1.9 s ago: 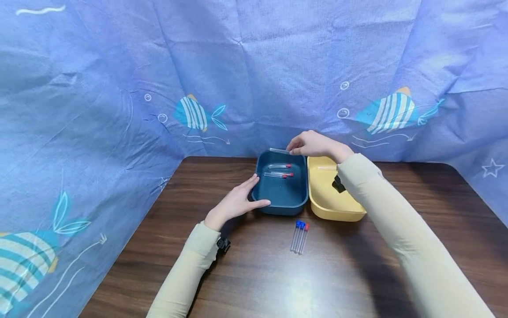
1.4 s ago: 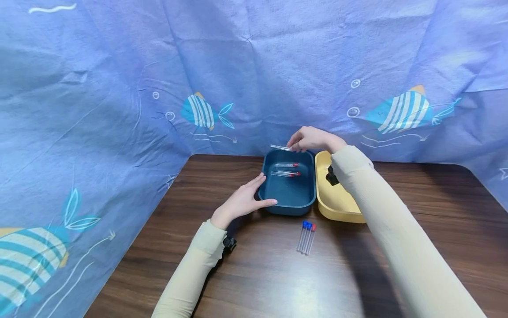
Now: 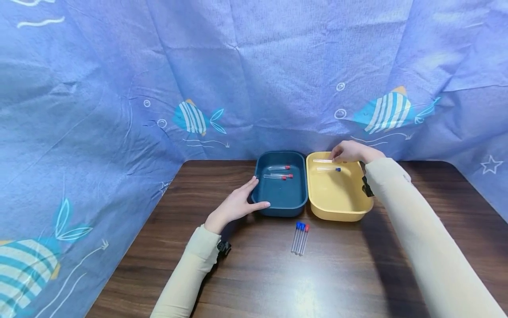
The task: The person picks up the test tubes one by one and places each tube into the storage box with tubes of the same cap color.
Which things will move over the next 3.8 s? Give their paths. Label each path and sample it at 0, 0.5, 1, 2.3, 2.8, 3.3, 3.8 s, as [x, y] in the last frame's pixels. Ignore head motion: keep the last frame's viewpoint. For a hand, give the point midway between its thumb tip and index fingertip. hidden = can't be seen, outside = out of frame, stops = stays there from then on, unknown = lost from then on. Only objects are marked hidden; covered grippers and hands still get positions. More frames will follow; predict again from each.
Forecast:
clear test tube with blue cap: [325, 161] [323, 169] [323, 173] stops
right hand: [334, 161] [333, 170] [331, 174] [328, 169] [319, 219] [310, 248] [305, 247]

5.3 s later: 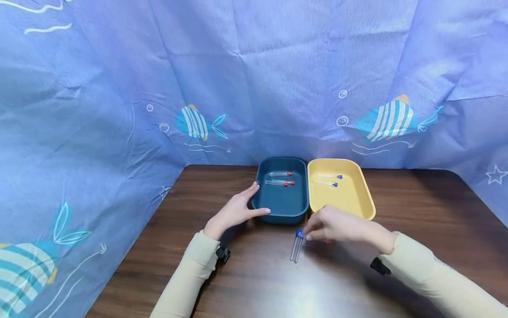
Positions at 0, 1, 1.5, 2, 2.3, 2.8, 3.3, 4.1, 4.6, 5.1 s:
clear test tube with red cap: [320, 237] [291, 148] [278, 151] [277, 163] [278, 174] [279, 182] [278, 187] [275, 200] stops
right hand: [306, 239] [284, 141] [271, 147] [270, 159] [272, 171] [272, 179] [271, 186] [271, 178] [283, 179] [300, 196]

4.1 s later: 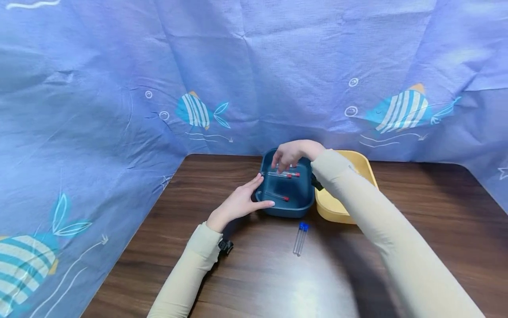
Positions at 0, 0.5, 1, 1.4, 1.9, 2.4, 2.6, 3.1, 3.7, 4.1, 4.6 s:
clear test tube with blue cap: [302, 240] [302, 240] [302, 240] [302, 240] [302, 240] [302, 240] [302, 244] [305, 246] [308, 248] stops
right hand: [275, 171] [288, 172] [306, 191] [304, 211] [308, 242] [303, 250] [302, 251] [307, 255] [306, 255] [310, 258] [312, 258]

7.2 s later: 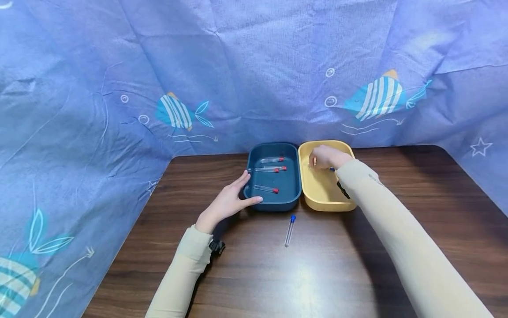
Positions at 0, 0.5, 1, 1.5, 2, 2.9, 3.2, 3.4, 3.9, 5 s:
clear test tube with blue cap: [290, 231] [290, 231] [290, 231] [290, 231] [290, 231] [288, 235] [287, 236] [287, 236] hidden [329, 180]
right hand: [314, 168] [318, 160] [330, 169] [308, 193] [294, 226] [286, 246] [286, 247] [286, 249] [287, 249] [321, 182]

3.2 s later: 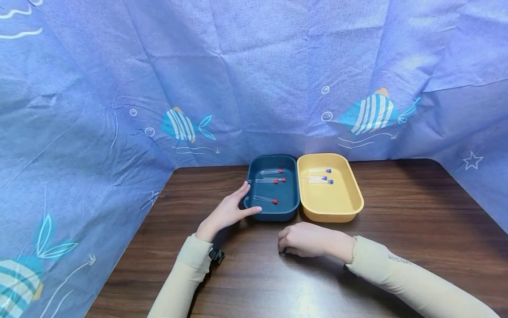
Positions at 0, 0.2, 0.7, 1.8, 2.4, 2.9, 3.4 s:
clear test tube with blue cap: [285, 244] [285, 244] hidden [326, 190] stops
right hand: [284, 255] [284, 256] [285, 256] [318, 191] [322, 195] [323, 195] [323, 180]

